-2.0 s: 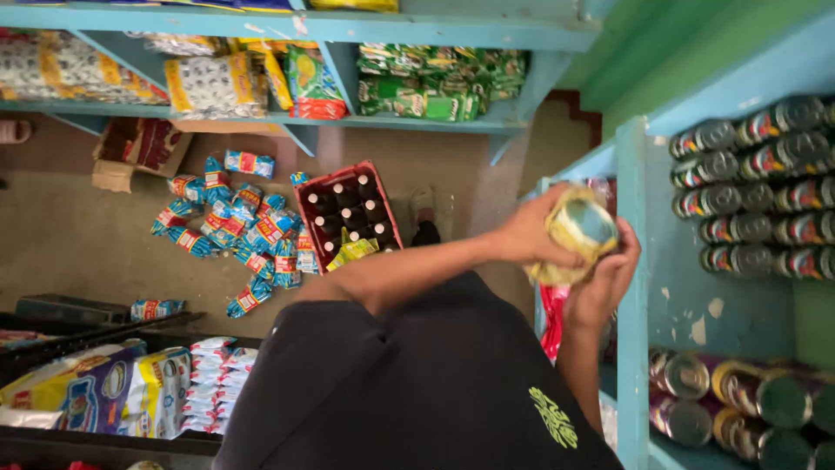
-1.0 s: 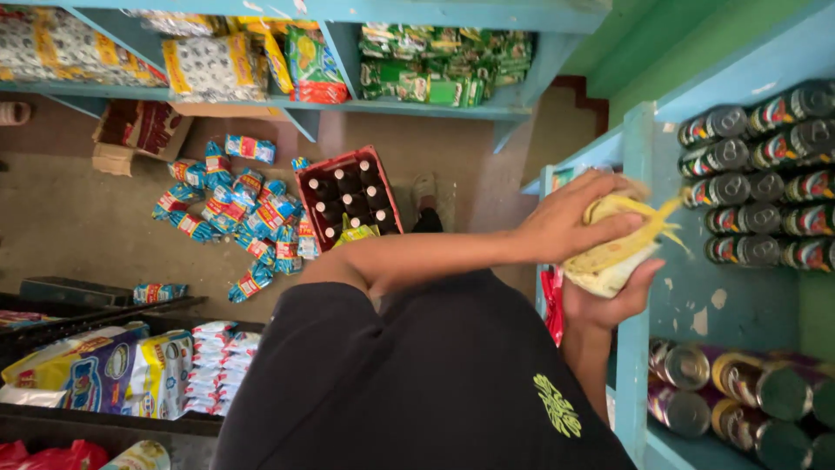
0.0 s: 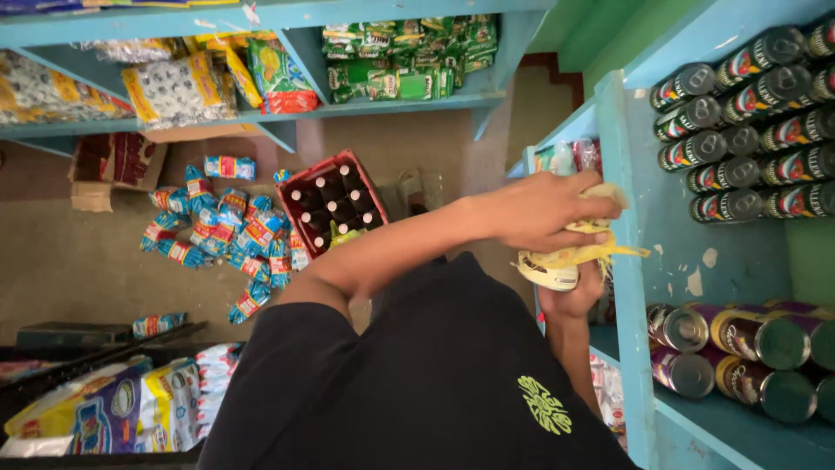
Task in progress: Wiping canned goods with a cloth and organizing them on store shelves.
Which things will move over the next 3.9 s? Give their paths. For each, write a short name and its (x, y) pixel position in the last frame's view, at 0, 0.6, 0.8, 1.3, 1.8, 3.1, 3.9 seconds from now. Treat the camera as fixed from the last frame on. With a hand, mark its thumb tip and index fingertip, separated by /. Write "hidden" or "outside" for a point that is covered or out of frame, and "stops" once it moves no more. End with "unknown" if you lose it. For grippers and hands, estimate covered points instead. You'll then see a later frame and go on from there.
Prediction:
yellow and brown chocolate can: (551, 269) (535, 272) (532, 278) (485, 213) (460, 209) (492, 208) (497, 209)
yellowish wiping cloth: (583, 235) (569, 235) (571, 236) (552, 160) (527, 181) (515, 175) (520, 177)
left hand: (598, 240)/(612, 217) (581, 241)/(595, 206) (567, 251)/(602, 216) (534, 172)/(582, 154) (501, 190)/(548, 179) (489, 180)/(515, 178) (498, 184)/(533, 189)
right hand: (590, 249)/(585, 218) (577, 257)/(569, 230) (570, 273)/(560, 243) (517, 218)/(514, 205) (494, 203)/(499, 194) (502, 198)/(509, 199) (489, 199)/(514, 201)

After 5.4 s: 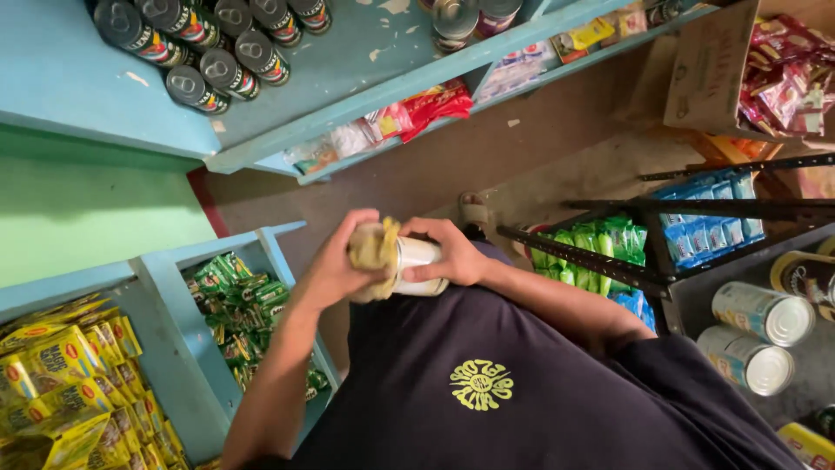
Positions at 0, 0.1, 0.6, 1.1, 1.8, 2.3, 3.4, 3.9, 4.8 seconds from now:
yellow and brown chocolate can: (417, 266) (415, 265) (414, 269) (424, 269) (440, 267) (441, 271) (450, 273) (443, 264) (448, 261)
yellowish wiping cloth: (373, 252) (382, 224) (383, 231) (375, 240) (401, 235) (399, 239) (416, 240) (410, 219) (405, 231)
left hand: (395, 278)/(380, 216) (396, 241)/(375, 191) (397, 247)/(385, 203) (391, 258)/(378, 216) (420, 258)/(394, 194) (413, 264)/(395, 199) (430, 269)/(419, 214) (425, 239)/(416, 201) (417, 257)/(412, 206)
right hand: (405, 282)/(395, 246) (406, 282)/(397, 245) (415, 290)/(399, 244) (424, 288)/(408, 246) (431, 284)/(418, 241) (433, 291)/(422, 241) (434, 295)/(432, 243) (433, 284)/(430, 238) (439, 282)/(441, 234)

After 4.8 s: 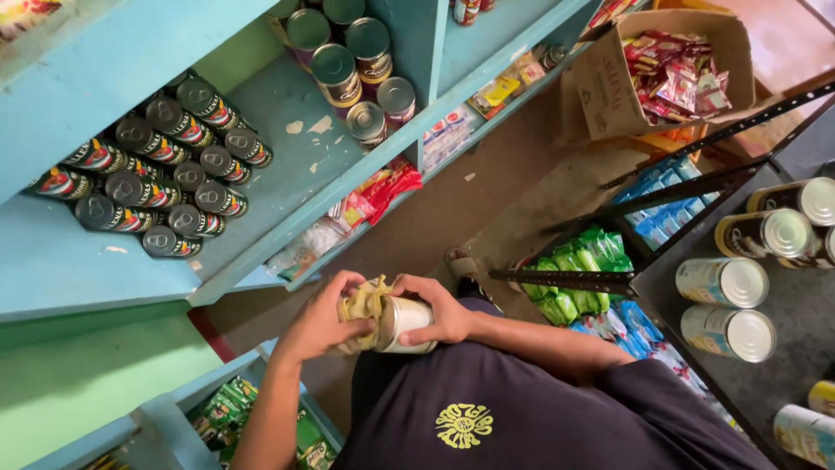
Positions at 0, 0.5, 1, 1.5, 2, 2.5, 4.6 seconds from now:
yellow and brown chocolate can: (406, 325) (409, 316) (402, 319) (405, 320) (412, 318) (412, 319) (426, 285)
yellowish wiping cloth: (364, 309) (367, 315) (356, 320) (352, 311) (350, 299) (335, 306) (404, 274)
left hand: (380, 330)/(365, 285) (384, 312)/(379, 289) (372, 329)/(367, 301) (359, 322)/(358, 291) (354, 315)/(363, 283) (341, 322)/(353, 286) (415, 302)/(383, 261)
right hand: (401, 347)/(394, 302) (398, 336)/(393, 292) (393, 338)/(388, 299) (399, 333)/(394, 297) (407, 328)/(407, 294) (406, 328)/(403, 299) (418, 267)/(396, 259)

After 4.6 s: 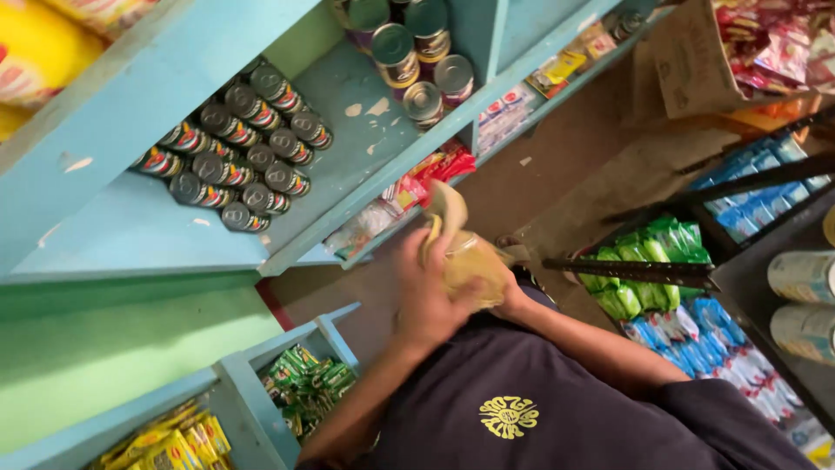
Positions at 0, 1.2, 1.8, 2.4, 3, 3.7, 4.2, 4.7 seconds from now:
yellow and brown chocolate can: (480, 265) (488, 257) (449, 273) (480, 246) (460, 276) (462, 275) (502, 215) (500, 213)
yellowish wiping cloth: (459, 251) (456, 239) (442, 211) (448, 253) (424, 236) (423, 250) (471, 262) (479, 261)
left hand: (469, 280)/(439, 238) (448, 232)/(439, 198) (405, 228)/(446, 221) (489, 287)/(431, 221) (440, 217)/(425, 207) (440, 246)/(448, 237) (489, 279)/(478, 246) (501, 295)/(493, 270)
right hand: (472, 246)/(450, 238) (495, 272)/(481, 221) (448, 322)/(437, 239) (486, 263)/(476, 222) (445, 329)/(458, 238) (455, 308)/(463, 239) (496, 245)/(515, 179) (504, 228)/(491, 199)

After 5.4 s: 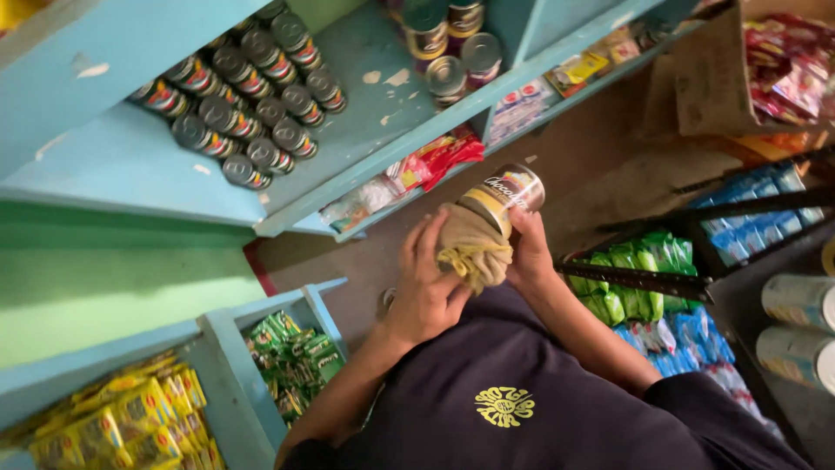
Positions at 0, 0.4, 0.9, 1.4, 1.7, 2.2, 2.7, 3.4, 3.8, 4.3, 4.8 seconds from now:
yellow and brown chocolate can: (504, 198) (464, 202) (440, 197) (427, 210) (405, 201) (407, 227) (466, 256) (473, 234) (449, 207) (489, 235) (487, 199)
yellowish wiping cloth: (472, 248) (445, 244) (437, 257) (460, 275) (407, 268) (404, 285) (480, 304) (460, 262) (437, 249) (456, 245) (480, 258)
left hand: (479, 276)/(475, 261) (469, 279)/(456, 263) (484, 281)/(454, 280) (503, 287)/(473, 293) (437, 284)/(410, 296) (439, 300)/(433, 315) (476, 282)/(453, 276) (496, 255)/(432, 231) (460, 232)/(410, 233) (434, 212)/(453, 209) (485, 241)/(481, 242)
right hand: (515, 209)/(498, 202) (473, 218)/(452, 209) (453, 201)/(432, 189) (433, 202)/(420, 214) (411, 208)/(395, 222) (416, 230)/(393, 230) (486, 270)/(447, 237) (505, 255)/(439, 222) (468, 214)/(444, 192) (497, 270)/(467, 200) (495, 213)/(480, 170)

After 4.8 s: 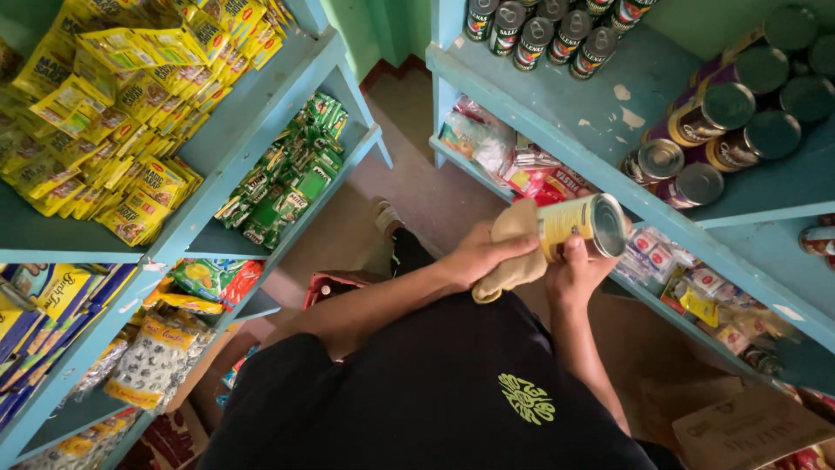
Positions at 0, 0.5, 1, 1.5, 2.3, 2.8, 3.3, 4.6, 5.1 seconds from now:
yellow and brown chocolate can: (581, 228) (566, 228) (591, 230) (576, 222) (562, 249) (543, 262) (537, 260) (539, 272) (513, 278)
yellowish wiping cloth: (513, 251) (500, 232) (545, 274) (553, 259) (556, 228) (526, 239) (513, 227) (542, 242) (570, 229)
left hand: (534, 247)/(527, 247) (532, 229)/(520, 215) (548, 275)/(546, 267) (532, 260)/(567, 241) (568, 271)/(564, 206) (529, 270)/(544, 222) (535, 261)/(531, 218) (567, 226)/(539, 242) (577, 259)/(584, 237)
right hand: (572, 239)/(605, 212) (539, 261)/(591, 222) (643, 254)/(595, 210) (619, 239)/(566, 201) (527, 281)/(554, 218) (497, 285)/(549, 238) (495, 284)/(544, 236) (546, 278)/(524, 243) (565, 275)/(518, 266)

